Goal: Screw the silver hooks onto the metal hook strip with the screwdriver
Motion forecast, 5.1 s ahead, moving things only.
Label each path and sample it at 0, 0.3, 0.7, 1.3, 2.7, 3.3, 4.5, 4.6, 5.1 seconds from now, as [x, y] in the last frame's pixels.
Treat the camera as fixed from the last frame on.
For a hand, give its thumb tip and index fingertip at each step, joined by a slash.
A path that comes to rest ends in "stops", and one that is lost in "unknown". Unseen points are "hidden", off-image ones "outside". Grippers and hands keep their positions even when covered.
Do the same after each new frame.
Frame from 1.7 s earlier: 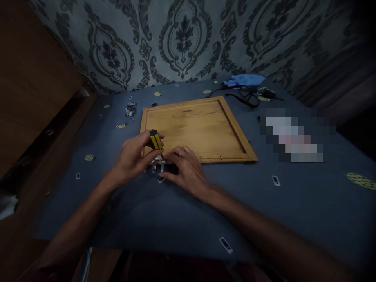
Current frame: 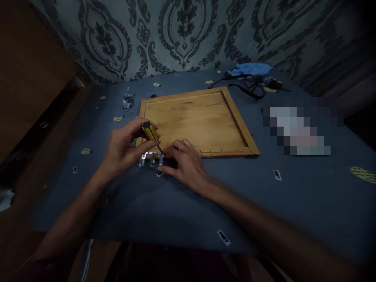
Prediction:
yellow and black screwdriver: [153, 137] [154, 138] [143, 130] [150, 135] [154, 138] [145, 132] [152, 136] stops
left hand: [165, 143]/[157, 133] [166, 145]/[161, 135] [159, 138]/[148, 127] [163, 143]/[154, 134] [166, 142]/[156, 137] [162, 137]/[145, 135] [165, 141]/[160, 133] [168, 143]/[160, 141] [168, 143]/[155, 144]

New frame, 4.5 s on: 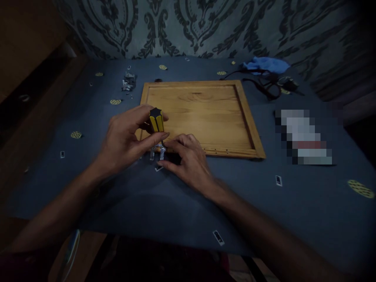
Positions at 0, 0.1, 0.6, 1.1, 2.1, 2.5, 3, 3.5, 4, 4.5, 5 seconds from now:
yellow and black screwdriver: [158, 125] [159, 126] [159, 128] [159, 128] [151, 120] [150, 120] [154, 123] [157, 123] stops
left hand: [174, 133]/[168, 124] [177, 136]/[166, 133] [177, 137]/[160, 136] [177, 138]/[163, 137] [170, 131]/[159, 127] [169, 128]/[158, 124] [170, 132]/[161, 126] [169, 133]/[166, 124] [174, 136]/[172, 126] [172, 137]/[170, 127] [177, 135]/[168, 126]

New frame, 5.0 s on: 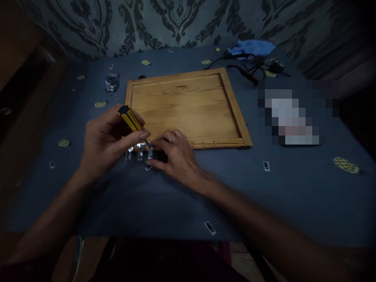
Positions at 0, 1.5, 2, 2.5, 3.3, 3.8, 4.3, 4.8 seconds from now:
yellow and black screwdriver: [135, 125] [132, 129] [129, 126] [125, 120] [134, 125] [132, 124] [136, 128] [136, 125]
left hand: [155, 134]/[144, 126] [144, 139]/[144, 117] [144, 136]/[142, 112] [147, 134]/[127, 116] [154, 138]/[138, 125] [153, 138]/[137, 125] [151, 137]/[148, 126] [149, 137]/[148, 125]

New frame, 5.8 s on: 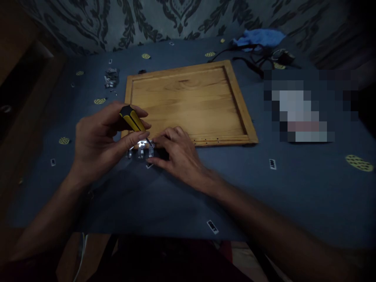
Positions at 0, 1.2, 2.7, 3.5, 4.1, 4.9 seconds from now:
yellow and black screwdriver: [136, 124] [121, 113] [134, 121] [125, 113] [130, 120] [129, 121]
left hand: [152, 135]/[148, 115] [144, 121]/[131, 109] [148, 133]/[147, 122] [147, 118]/[134, 114] [152, 126]/[134, 124] [146, 130]/[143, 118]

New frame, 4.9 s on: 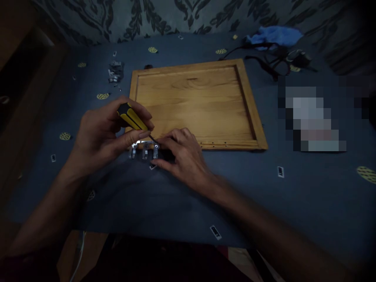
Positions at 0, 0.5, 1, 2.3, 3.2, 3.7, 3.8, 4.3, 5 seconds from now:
yellow and black screwdriver: [136, 121] [113, 106] [134, 122] [133, 121] [133, 121] [137, 123] [139, 123] [140, 121] [133, 119]
left hand: [154, 132]/[152, 119] [148, 120]/[125, 105] [162, 130]/[136, 125] [158, 132]/[139, 120] [158, 130]/[141, 121] [159, 132]/[143, 122] [160, 131]/[143, 123] [156, 129]/[140, 125] [158, 127]/[136, 122]

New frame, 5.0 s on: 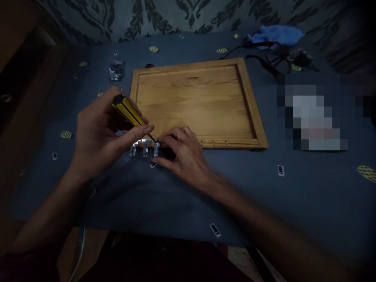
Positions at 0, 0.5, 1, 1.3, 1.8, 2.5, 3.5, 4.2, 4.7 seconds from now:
yellow and black screwdriver: [135, 117] [137, 119] [139, 121] [113, 105] [110, 106] [152, 117] [176, 117] stops
left hand: [159, 124]/[137, 119] [163, 130]/[141, 123] [163, 131]/[141, 125] [149, 117]/[121, 108] [141, 116]/[119, 110] [174, 128]/[156, 122] [114, 86]/[108, 81] [118, 86]/[111, 80] unknown
right hand: [149, 158]/[155, 142] [147, 157]/[154, 143] [147, 158]/[154, 142] [148, 158]/[154, 142] [152, 154]/[155, 136] [171, 136]/[163, 132] [190, 126]/[184, 126] stops

